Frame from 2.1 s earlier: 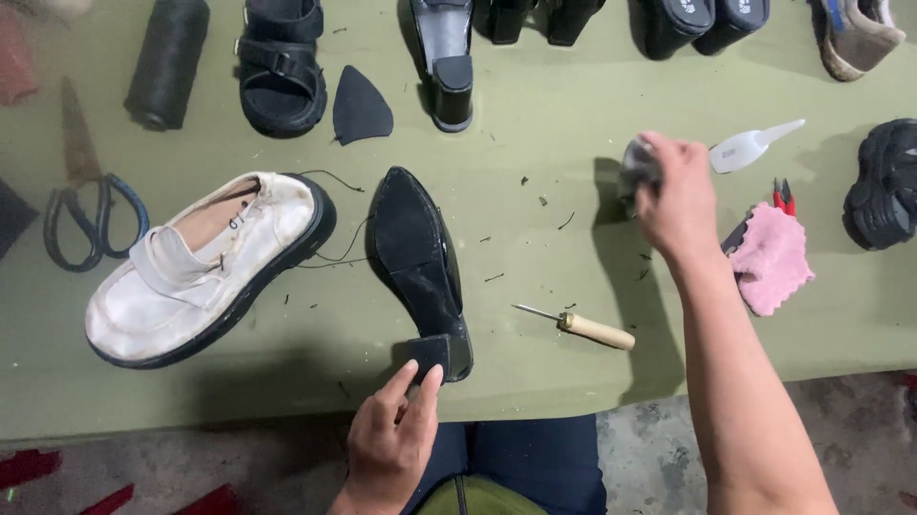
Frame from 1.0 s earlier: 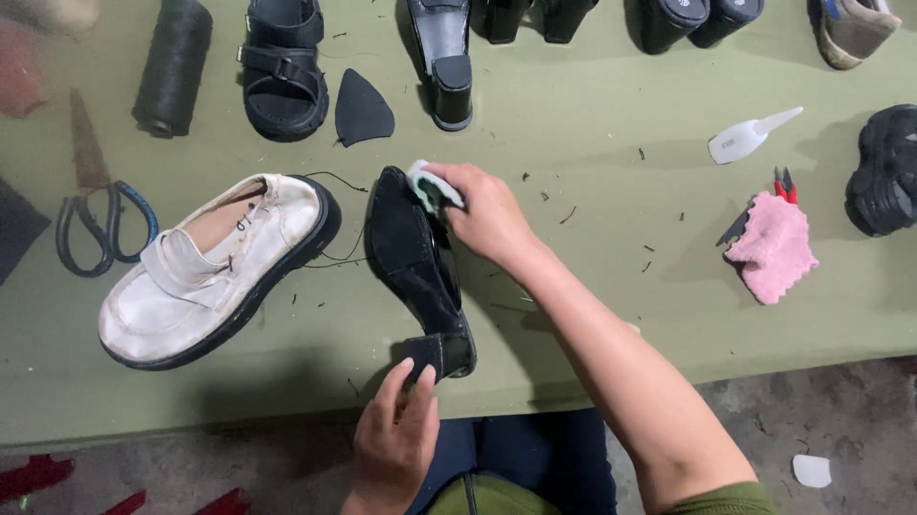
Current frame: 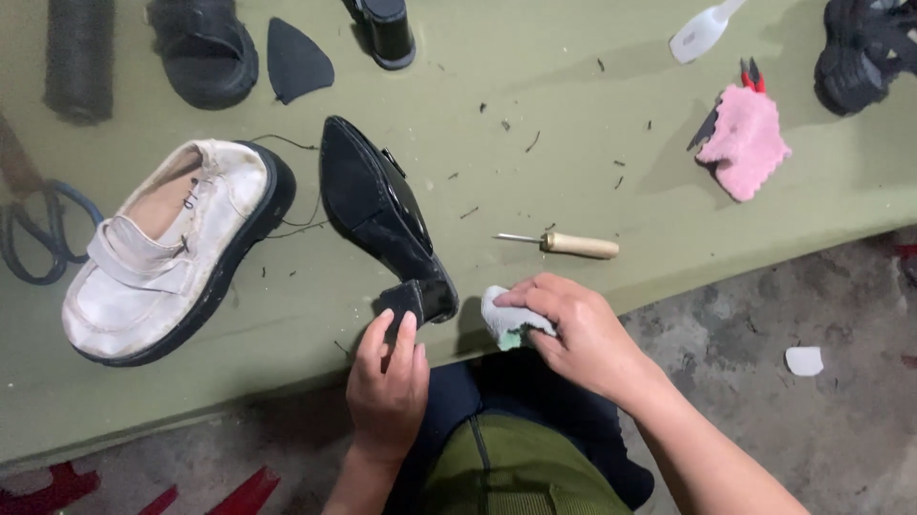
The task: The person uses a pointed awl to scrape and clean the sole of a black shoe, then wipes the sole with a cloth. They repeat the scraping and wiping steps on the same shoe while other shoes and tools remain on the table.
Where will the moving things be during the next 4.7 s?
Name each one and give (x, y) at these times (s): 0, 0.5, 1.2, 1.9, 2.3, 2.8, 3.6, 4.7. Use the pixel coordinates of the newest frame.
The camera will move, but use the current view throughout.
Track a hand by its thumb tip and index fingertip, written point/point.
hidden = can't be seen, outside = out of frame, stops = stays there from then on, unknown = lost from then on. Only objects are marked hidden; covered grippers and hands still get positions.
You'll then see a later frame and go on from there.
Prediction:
gray-green cloth: (512, 318) (439, 257) (505, 328) (287, 400) (273, 353) (297, 307) (343, 177) (401, 262)
left hand: (413, 340)/(410, 318) (414, 339)/(414, 317) (420, 328)/(435, 309) (333, 433)/(317, 387) (271, 365)/(262, 349) (297, 311)/(280, 297) (338, 187)/(330, 172) (393, 274)/(386, 248)
right hand: (544, 331)/(502, 304) (468, 275)/(439, 239) (537, 338)/(493, 300) (321, 468)/(273, 416) (451, 358)/(459, 323) (406, 315)/(449, 281) (448, 293)/(476, 277) (445, 293)/(478, 278)

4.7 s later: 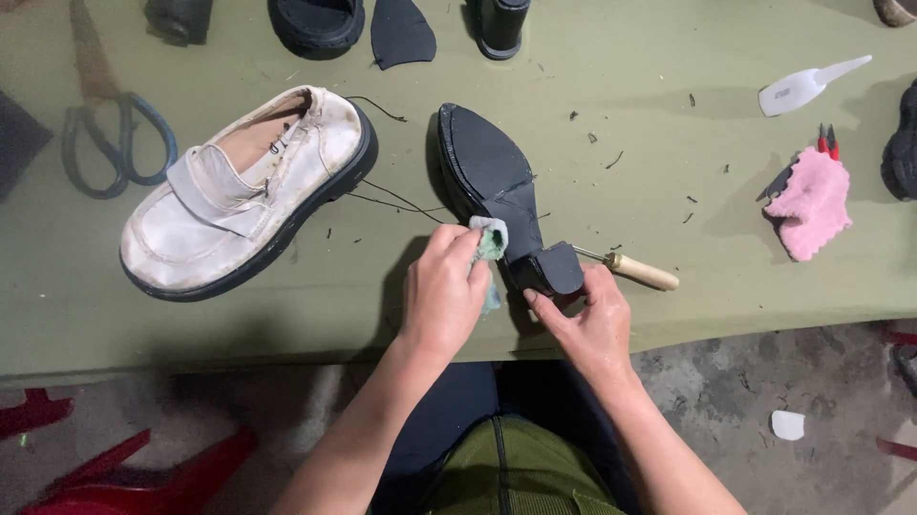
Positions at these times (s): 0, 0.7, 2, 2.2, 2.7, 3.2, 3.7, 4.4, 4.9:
black pointed block-heel shoe: (499, 197) (498, 197) (500, 192) (499, 196) (497, 197) (485, 192) (494, 182) (494, 182) (486, 184)
gray-green cloth: (489, 253) (495, 283) (542, 221) (510, 242) (513, 249) (420, 316) (530, 353) (731, 137) (731, 137)
left hand: (479, 264)/(475, 236) (494, 290)/(493, 275) (540, 200)/(538, 207) (507, 219)/(500, 228) (527, 228)/(521, 237) (440, 301)/(413, 322) (552, 351)/(572, 320) (485, 310)/(477, 268) (533, 295)/(504, 229)
right hand: (524, 294)/(560, 285) (524, 298)/(557, 284) (537, 305)/(563, 283) (536, 305)/(562, 278) (535, 305)/(560, 278) (503, 303)/(537, 276) (620, 335)/(586, 274) (723, 166)/(797, 113) (629, 270)/(635, 248)

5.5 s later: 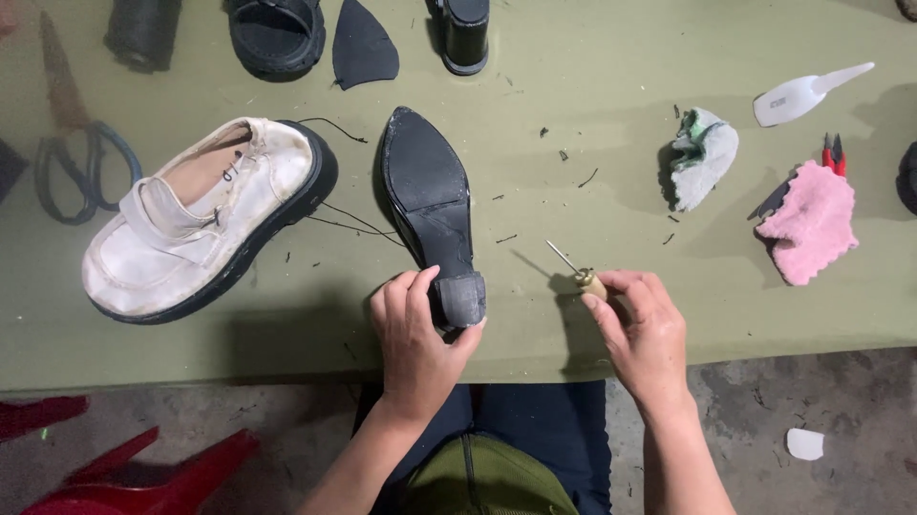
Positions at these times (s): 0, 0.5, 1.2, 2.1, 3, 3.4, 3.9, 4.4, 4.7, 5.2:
black pointed block-heel shoe: (431, 215) (425, 215) (413, 215) (409, 215) (404, 214) (405, 214) (407, 215) (408, 215) (407, 214) (418, 216)
wooden-handled awl: (592, 285) (537, 289) (569, 244) (497, 139) (520, 105) (514, 109) (515, 143) (518, 174) (518, 203) (557, 205)
left hand: (477, 318)/(433, 265) (455, 323)/(413, 283) (416, 327)/(376, 285) (406, 328)/(376, 284) (400, 328)/(383, 291) (403, 328)/(381, 291) (406, 328)/(387, 290) (405, 328)/(382, 283) (405, 328)/(379, 285) (418, 329)/(382, 284)
right hand: (584, 296)/(597, 280) (536, 302)/(541, 287) (570, 266)/(578, 246) (498, 141)/(504, 137) (527, 92)/(538, 94) (517, 96)/(526, 96) (523, 128)/(531, 134) (521, 166)/(534, 165) (523, 199)/(537, 196) (567, 223)/(582, 209)

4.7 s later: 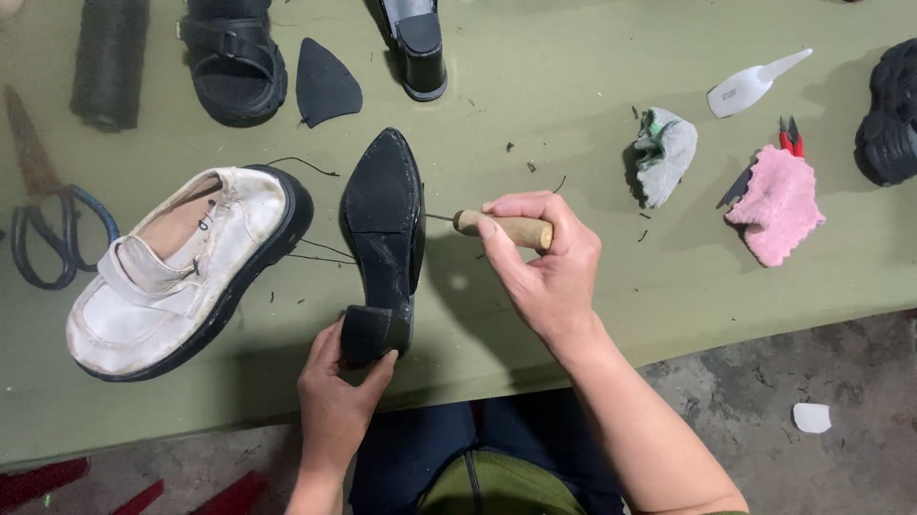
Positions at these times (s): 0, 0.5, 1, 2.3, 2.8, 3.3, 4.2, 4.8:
black pointed block-heel shoe: (383, 242) (393, 242) (410, 252) (405, 252) (414, 257) (409, 262) (405, 260) (415, 257)
wooden-handled awl: (481, 223) (519, 221) (510, 179) (404, 169) (420, 119) (381, 153) (428, 102) (464, 208)
left hand: (392, 354)/(363, 314) (405, 353)/(365, 313) (414, 360)/(381, 325) (419, 358)/(385, 321) (425, 361)/(395, 326) (429, 361)/(393, 328) (428, 362)/(389, 330) (437, 362)/(399, 328)
right hand: (486, 219)/(498, 215) (531, 237)/(543, 223) (512, 199)/(507, 163) (392, 187)/(401, 142) (412, 131)/(422, 92) (378, 168)/(376, 130) (416, 108)/(427, 81) (452, 205)/(463, 193)

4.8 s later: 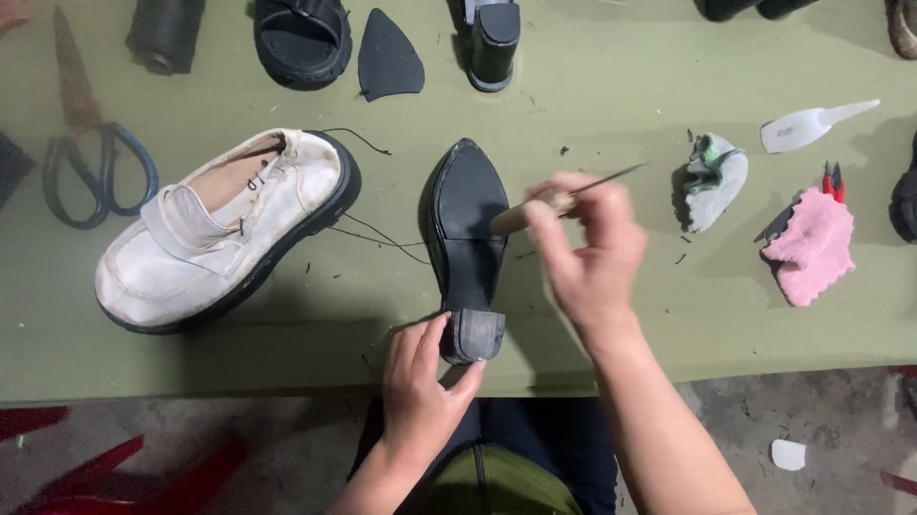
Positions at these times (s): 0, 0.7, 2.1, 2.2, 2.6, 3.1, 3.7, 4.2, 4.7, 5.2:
wooden-handled awl: (549, 206) (494, 179) (482, 124) (486, 126) (484, 174) (523, 195) (488, 201) (531, 118) (552, 150) (528, 177)
right hand: (535, 202)/(552, 191) (480, 187)/(505, 167) (469, 129)/(487, 107) (474, 129)/(491, 109) (470, 185)/(487, 154) (513, 197)/(526, 171) (476, 205)/(489, 179) (524, 119)/(539, 91) (538, 146)/(555, 126) (518, 173)/(535, 159)

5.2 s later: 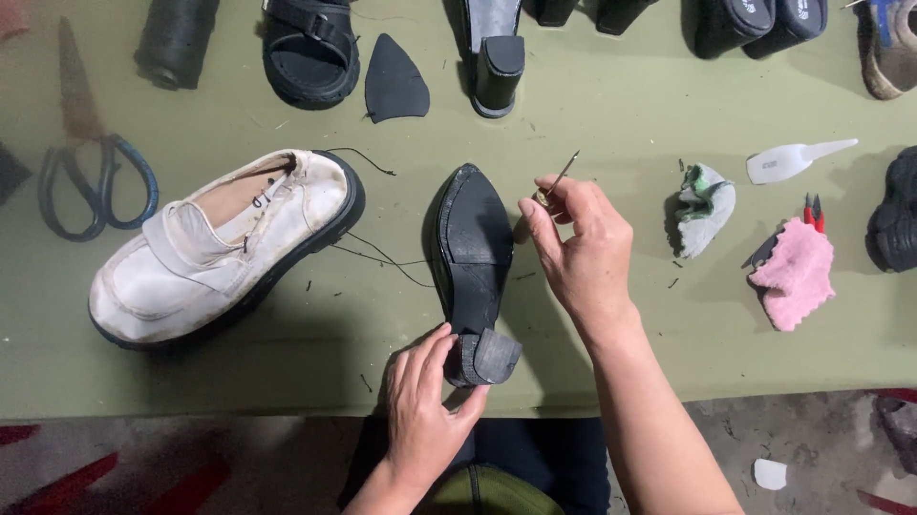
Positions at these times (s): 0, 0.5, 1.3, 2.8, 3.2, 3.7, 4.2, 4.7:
wooden-handled awl: (537, 205) (534, 206) (490, 190) (501, 129) (427, 223) (457, 219) (451, 227) (550, 137)
right hand: (528, 201)/(544, 188) (524, 204)/(539, 187) (480, 196)/(494, 170) (494, 126)/(503, 109) (421, 233)/(424, 206) (450, 232)/(454, 201) (444, 237)/(446, 205) (541, 135)/(555, 115)

